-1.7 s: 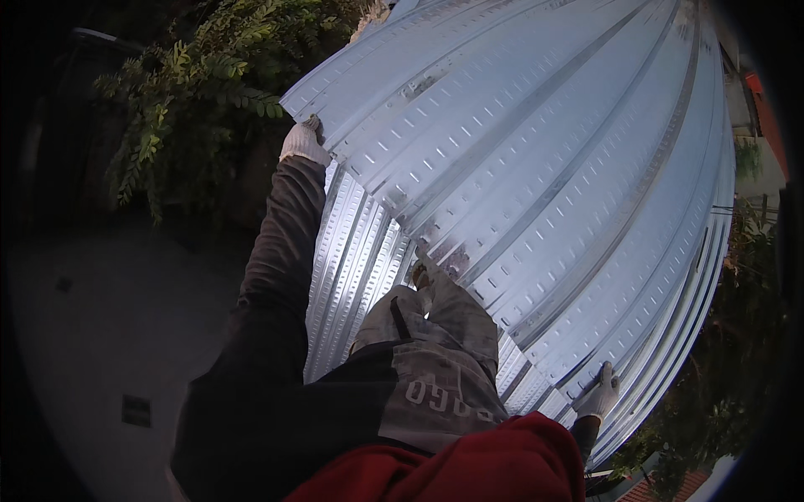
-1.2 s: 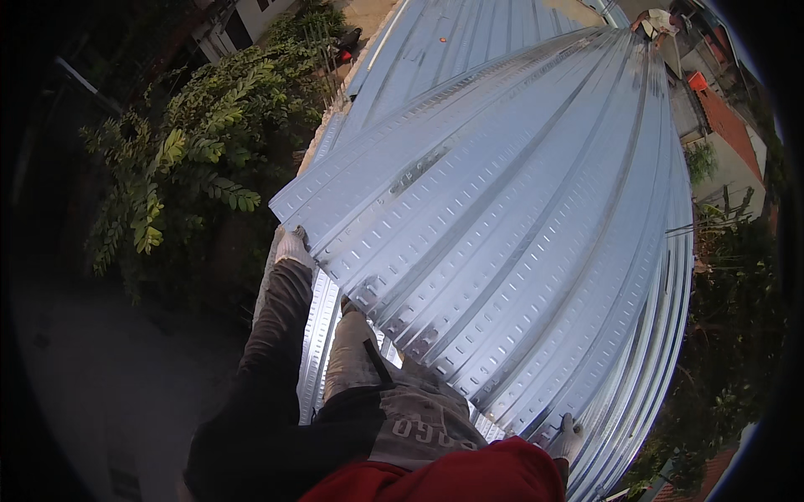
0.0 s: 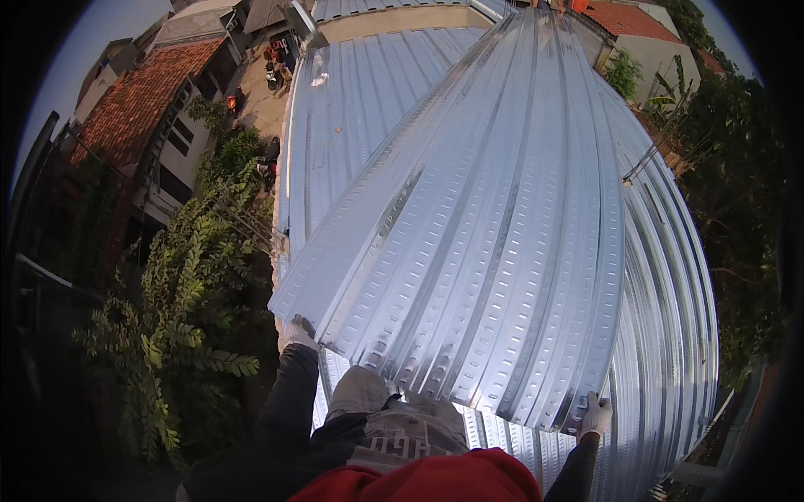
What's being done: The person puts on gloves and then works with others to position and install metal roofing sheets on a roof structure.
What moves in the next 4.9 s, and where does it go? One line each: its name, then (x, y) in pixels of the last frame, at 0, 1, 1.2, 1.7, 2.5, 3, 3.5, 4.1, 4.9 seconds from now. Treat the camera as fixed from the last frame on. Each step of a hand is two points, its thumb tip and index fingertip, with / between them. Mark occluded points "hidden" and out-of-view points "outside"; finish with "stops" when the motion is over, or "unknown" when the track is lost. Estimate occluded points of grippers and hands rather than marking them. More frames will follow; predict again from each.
long corrugated metal sheet: (490, 220) (455, 177) (442, 166) (433, 146) (453, 124) (462, 118) (454, 109) (464, 108) (441, 71)
left hand: (295, 311)/(304, 310) (309, 267)/(314, 269) (296, 238)/(302, 238) (289, 192)/(292, 193) (284, 175)/(286, 176) (288, 172)/(296, 179) (281, 165)/(282, 173) (296, 154)/(291, 158) (310, 112)/(310, 103)
right hand: (593, 395)/(593, 404) (575, 375)/(575, 383) (563, 363)/(563, 374) (529, 319)/(531, 334) (506, 322)/(499, 343) (490, 315)/(484, 334) (481, 316)/(475, 334) (481, 302)/(474, 321) (457, 217)/(462, 234)

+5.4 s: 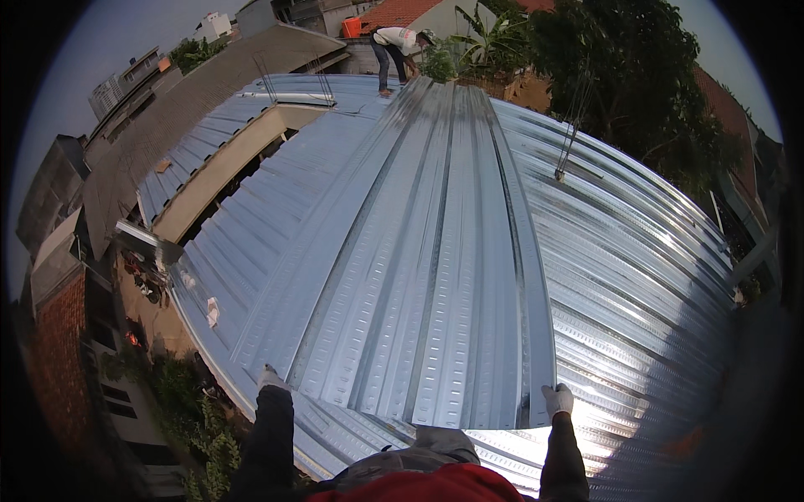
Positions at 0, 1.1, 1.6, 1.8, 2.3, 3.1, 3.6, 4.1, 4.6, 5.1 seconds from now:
long corrugated metal sheet: (425, 245) (362, 235) (357, 223) (346, 215) (319, 188) (325, 144) (332, 122) (327, 115) (332, 116) (333, 121)
left hand: (283, 383)/(271, 371) (267, 342)/(259, 335) (251, 307)/(247, 302) (247, 283)/(243, 279) (242, 246)/(241, 242) (244, 222)/(244, 221) (244, 199)/(245, 199) (249, 190)/(248, 189) (248, 178)/(249, 177) (245, 165)/(250, 169)
right hand: (543, 387)/(550, 391) (502, 346)/(509, 353) (469, 305)/(476, 313) (459, 272)/(467, 280) (420, 224)/(427, 231) (378, 194)/(385, 198) (354, 158)/(362, 162) (347, 143)/(350, 146) (334, 127)/(337, 131) (331, 124)/(333, 130)

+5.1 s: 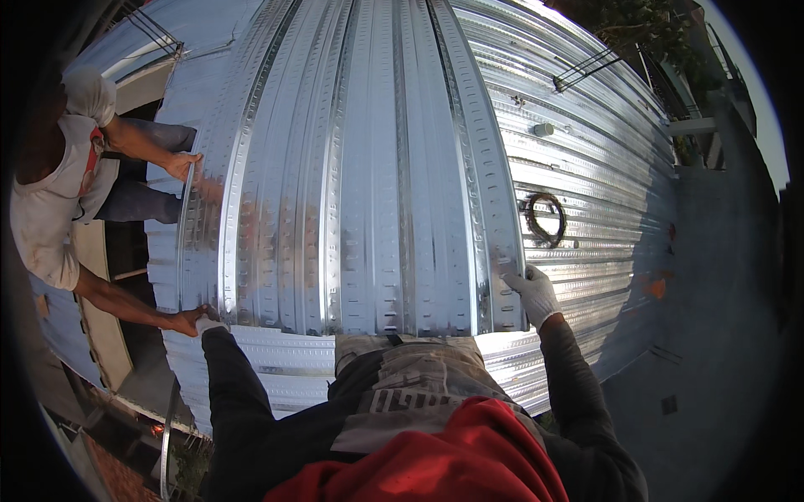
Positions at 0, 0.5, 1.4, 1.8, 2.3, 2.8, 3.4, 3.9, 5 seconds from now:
long corrugated metal sheet: (354, 151) (393, 121) (437, 5) outside outside outside outside outside outside
left hand: (196, 305)/(203, 299) (365, 287)/(369, 275) (492, 85)/(497, 76) (484, 48)/(487, 43) outside outside outside outside unknown
right hand: (507, 274)/(505, 276) (478, 236)/(473, 234) (528, 114)/(522, 129) (510, 34)/(507, 16) outside outside outside outside outside

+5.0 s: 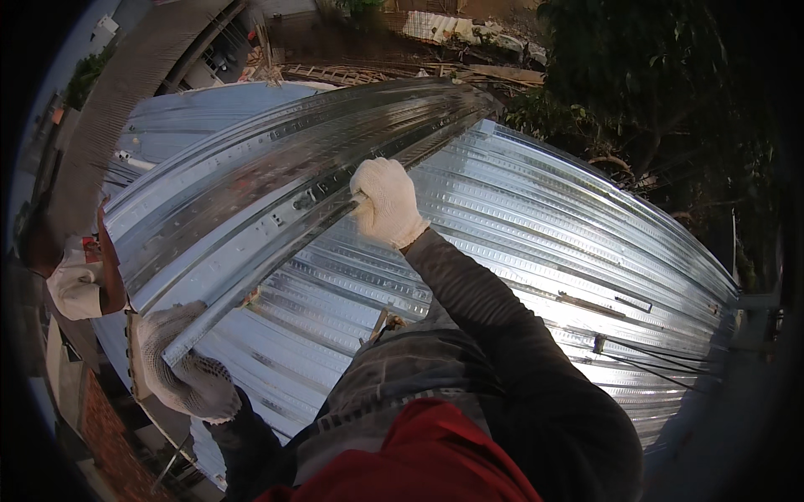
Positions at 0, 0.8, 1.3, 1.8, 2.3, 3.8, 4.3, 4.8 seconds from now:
long corrugated metal sheet: (289, 182) (327, 57) (335, 32) (362, 15) (408, 8) (444, 8) (470, 23) (473, 38)
left hand: (172, 345)/(181, 317) (221, 85)/(222, 94) (281, 26)/(283, 42) outside/(337, 18) outside outside (495, 5)/(486, 13) (509, 33)/(504, 38)
right hand: (355, 203)/(358, 193) (373, 100)/(374, 91) (387, 71)/(389, 67) (407, 61)/(409, 52) (432, 52)/(434, 44) (467, 51)/(468, 46) (481, 63)/(482, 57) (492, 81)/(493, 75)

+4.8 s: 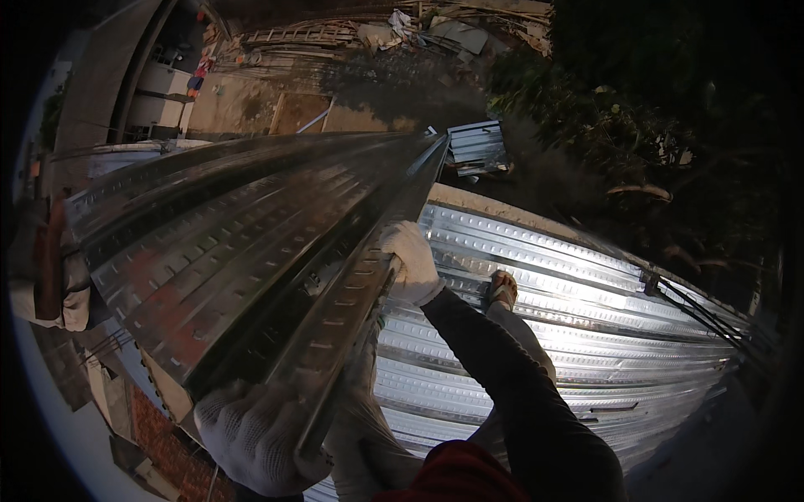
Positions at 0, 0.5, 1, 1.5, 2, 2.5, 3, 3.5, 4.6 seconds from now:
long corrugated metal sheet: (264, 245) (338, 234) (379, 217) (375, 207) (378, 205) (390, 195) (383, 151) stops
left hand: (299, 431)/(294, 414) (374, 346)/(357, 346) (405, 280)/(393, 275) (416, 269)/(405, 265) (412, 270)/(404, 265) (419, 263)/(412, 255) (394, 266)/(344, 221) (458, 356)/(443, 353) (265, 410)/(267, 414)
right hand: (390, 265)/(389, 253) (406, 246)/(410, 235) (427, 216)/(428, 211) (429, 213)/(430, 207) (429, 213)/(430, 207) (433, 224)/(443, 202) (604, 246)/(643, 197) (578, 282)/(593, 266) (624, 410)/(616, 410)

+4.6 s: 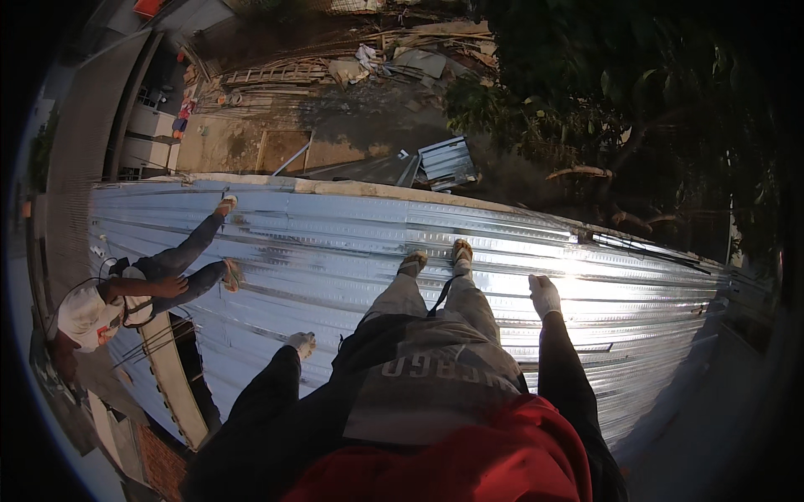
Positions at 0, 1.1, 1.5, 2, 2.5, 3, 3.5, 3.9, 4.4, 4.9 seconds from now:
left hand: (315, 334)/(315, 340) (498, 423)/(499, 410) (570, 310)/(567, 302) (542, 478)/(544, 470) (575, 492)/(575, 486) (584, 450)/(581, 447) (625, 482)/(624, 477) (628, 481)/(628, 474) (661, 450)/(660, 448) outside
right hand: (531, 277)/(532, 285) (440, 440)/(432, 433) (428, 453)/(419, 444) (467, 471)/(459, 464) (473, 485)/(466, 481) outside outside outside outside outside

